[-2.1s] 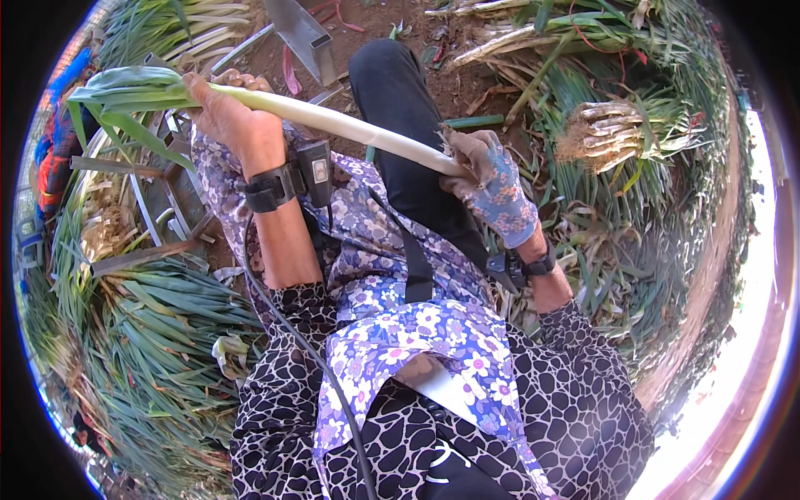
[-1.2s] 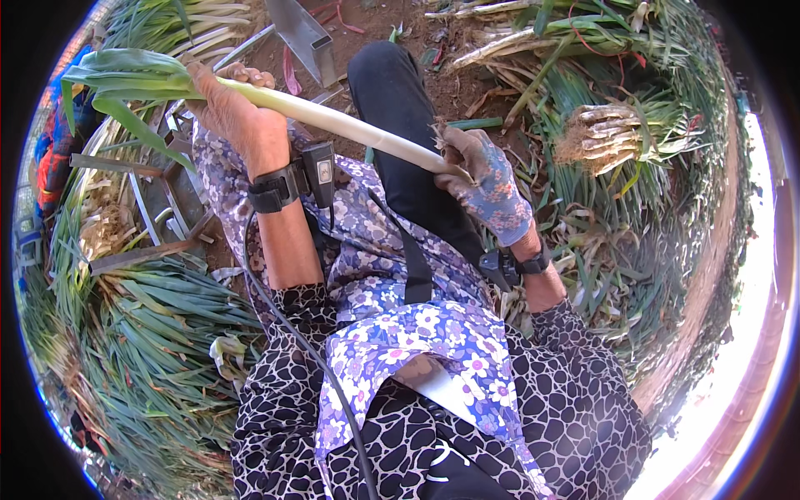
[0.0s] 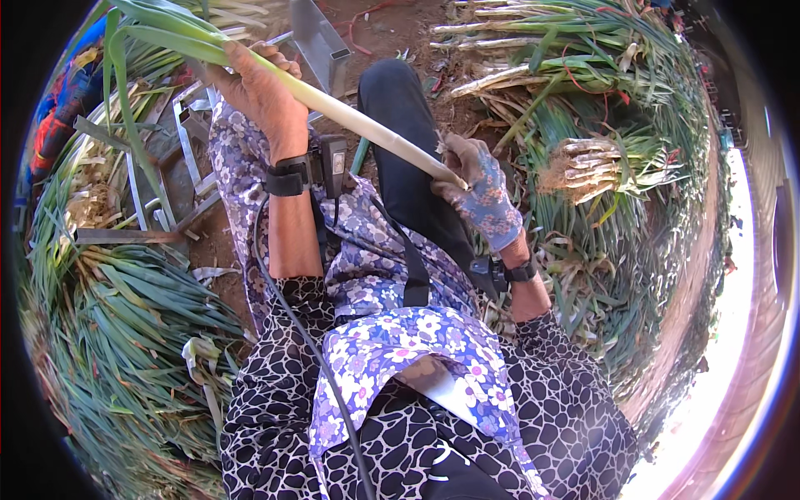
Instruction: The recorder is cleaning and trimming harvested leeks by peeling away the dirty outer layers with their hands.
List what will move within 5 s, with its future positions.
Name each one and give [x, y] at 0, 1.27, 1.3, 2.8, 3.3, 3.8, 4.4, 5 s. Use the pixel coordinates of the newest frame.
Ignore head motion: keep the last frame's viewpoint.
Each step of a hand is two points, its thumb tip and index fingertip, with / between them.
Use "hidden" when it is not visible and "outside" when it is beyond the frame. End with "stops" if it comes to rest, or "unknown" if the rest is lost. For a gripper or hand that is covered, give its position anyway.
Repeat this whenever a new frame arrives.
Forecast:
leek with long white stalk and roots: [312, 97] [324, 108] [327, 108] [322, 109] [315, 100] [317, 98] [317, 105] [322, 95]
left hand: [230, 46]/[229, 46] [260, 43]/[211, 49] [258, 44]/[211, 51] [202, 71]/[252, 62] [210, 63]/[249, 57] [233, 50]/[247, 59] [230, 63]/[233, 75] [239, 65]/[254, 64]
right hand: [439, 188]/[447, 141] [541, 217]/[551, 200] [540, 220]/[551, 202] [455, 195]/[464, 153] [463, 191]/[459, 154] [468, 184]/[460, 164] [477, 175]/[475, 154] [469, 183]/[472, 162]

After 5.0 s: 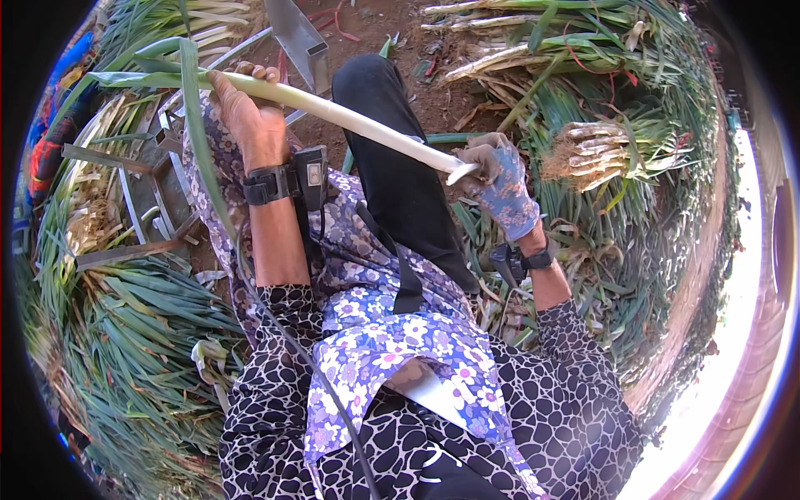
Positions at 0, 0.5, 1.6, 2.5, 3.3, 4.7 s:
leek with long white stalk and roots: [298, 99] [297, 102] [296, 109] [249, 126] [256, 135] [254, 126]
left hand: [210, 77]/[227, 73] [217, 70]/[214, 90] [195, 87]/[217, 80] [93, 157]/[127, 116] [109, 137]/[127, 121] [100, 147]/[150, 106]
right hand: [463, 179]/[465, 157] [468, 173]/[466, 155] [502, 196]/[516, 168] [520, 190]/[530, 168] [435, 187]/[425, 156] [433, 187]/[437, 166]

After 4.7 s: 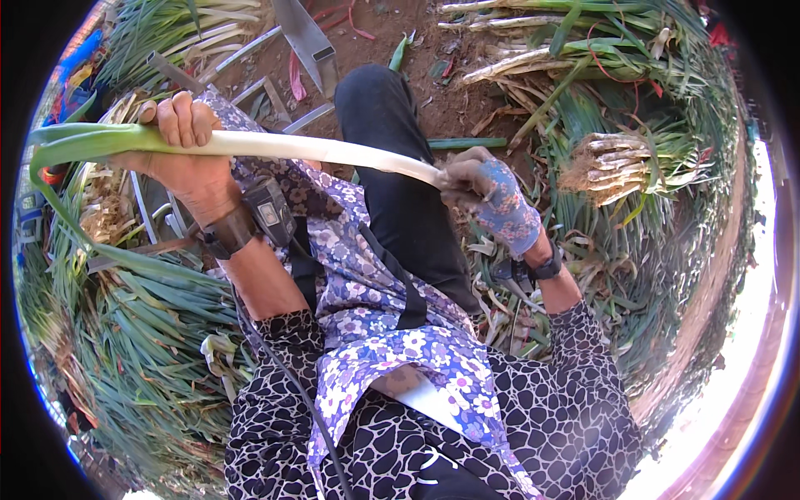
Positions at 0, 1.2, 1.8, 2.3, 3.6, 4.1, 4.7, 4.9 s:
leek with long white stalk and roots: [256, 144] [270, 135] [280, 140] [259, 146] [237, 81] hidden hidden hidden
left hand: [105, 166]/[152, 125] [171, 111]/[181, 118] [178, 113]/[188, 120] [145, 113]/[167, 94] [234, 36]/[249, 52] outside outside/[445, 4] [457, 3]/[463, 17]
right hand: [444, 201]/[448, 180] [473, 169]/[459, 162] [509, 178]/[510, 158] [484, 218]/[486, 209] [495, 195]/[502, 176] outside [508, 66]/[514, 73] [519, 67]/[537, 79]

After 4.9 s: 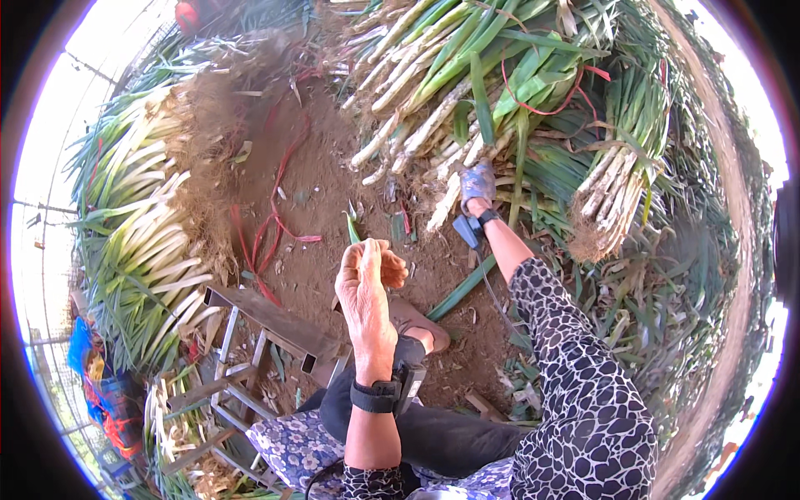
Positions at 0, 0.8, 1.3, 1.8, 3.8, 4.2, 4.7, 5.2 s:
thick leek with broad green leaves: [488, 156] [568, 243] [620, 283] [465, 219] [419, 294] [407, 286] [396, 284] [398, 282]
left hand: [369, 242]/[385, 247] [462, 213]/[470, 224] [570, 304]/[568, 293] [475, 260]/[456, 218] [379, 245]/[408, 226] [370, 247]/[388, 213] [359, 246]/[384, 214] [346, 258]/[378, 222]
right hand: [457, 165]/[479, 160] [574, 311]/[567, 316] [619, 395]/[608, 384] [539, 339]/[525, 320] [552, 361]/[554, 353] [542, 287]/[527, 284] [514, 339]/[504, 343] [458, 317]/[442, 314]

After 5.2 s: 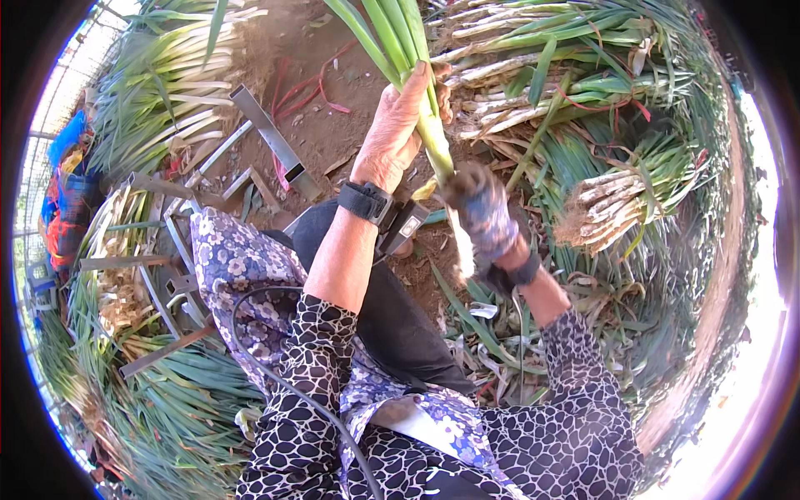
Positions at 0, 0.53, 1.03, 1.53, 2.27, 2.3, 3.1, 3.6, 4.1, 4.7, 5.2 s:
thick leek with broad green leaves: [430, 127] [423, 126] [418, 143] [452, 158] [424, 144] [430, 141] [408, 112] [406, 126] [406, 118] [404, 141] [403, 142]
left hand: [420, 64]/[445, 73] [369, 47]/[437, 63] [339, 52]/[438, 76] [395, 56]/[472, 105] [333, 36]/[400, 56] [342, 34]/[404, 56] [396, 47]/[396, 64] [368, 26]/[384, 60] [362, 28]/[373, 68] [327, 34]/[355, 60] [339, 38]/[367, 68]
right hand: [453, 202]/[442, 189] [449, 153]/[452, 132] [480, 242]/[477, 238] [446, 176]/[442, 162] [548, 327]/[555, 328] [551, 318]/[558, 317] [500, 228]/[499, 233] [510, 276]/[524, 261] [476, 252]/[488, 261] [518, 342]/[529, 333] [506, 272]/[505, 275]

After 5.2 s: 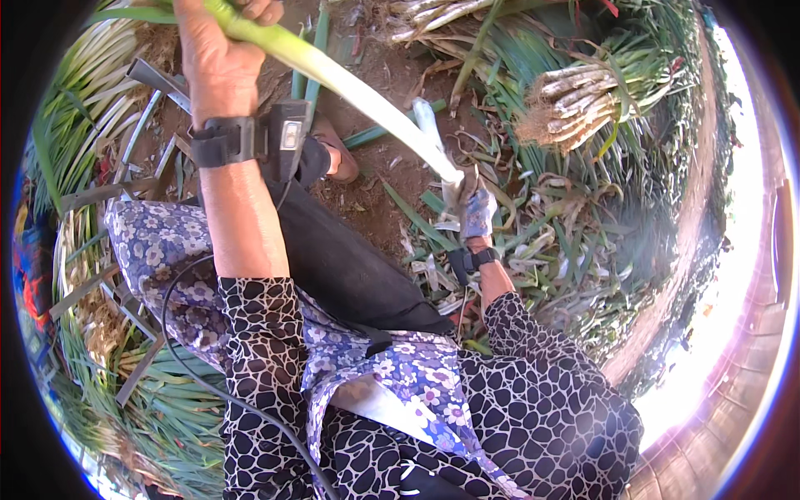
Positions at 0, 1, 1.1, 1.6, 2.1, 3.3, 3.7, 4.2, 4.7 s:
thick leek with broad green leaves: [306, 59] [262, 71] [268, 74] [315, 60] [267, 74] [167, 281] [180, 273] [189, 284] [208, 294]
left hand: outside [73, 73]/[148, 1] [71, 77]/[142, 5] [81, 59]/outside [90, 46]/[134, 40] [50, 369]/[58, 316] [68, 377]/[80, 342] [78, 406]/[91, 360] [89, 421]/[101, 388]
right hand: [464, 180]/[465, 184] [485, 231]/[485, 217] [495, 242]/[498, 231] [516, 177]/[480, 165] [493, 238]/[497, 225] [384, 164]/[391, 114] [364, 108]/[361, 72] [367, 138]/[360, 96] [413, 125]/[423, 107]

